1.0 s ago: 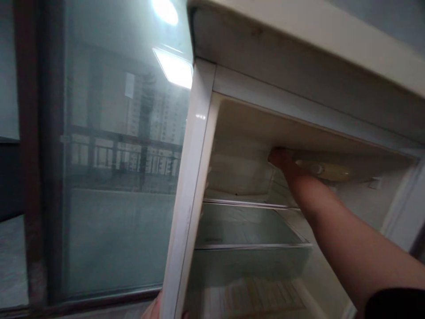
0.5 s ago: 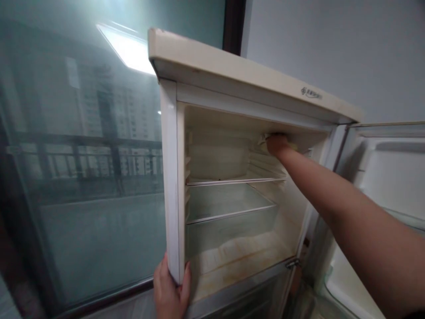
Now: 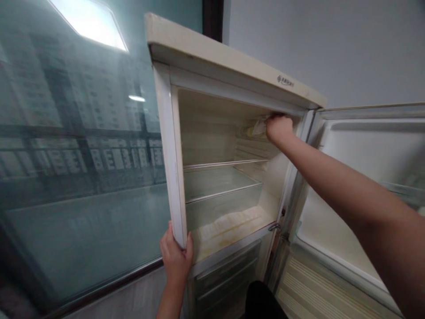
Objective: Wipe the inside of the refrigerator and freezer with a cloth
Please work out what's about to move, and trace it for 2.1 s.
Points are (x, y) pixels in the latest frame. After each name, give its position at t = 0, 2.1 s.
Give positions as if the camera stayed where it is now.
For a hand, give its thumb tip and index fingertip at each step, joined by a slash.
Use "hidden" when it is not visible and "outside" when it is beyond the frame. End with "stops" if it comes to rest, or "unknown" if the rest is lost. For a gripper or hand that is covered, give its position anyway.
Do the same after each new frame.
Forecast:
white cleaning cloth: (261, 126) (257, 153)
right hand: (268, 124)/(269, 126) (258, 156)/(256, 155)

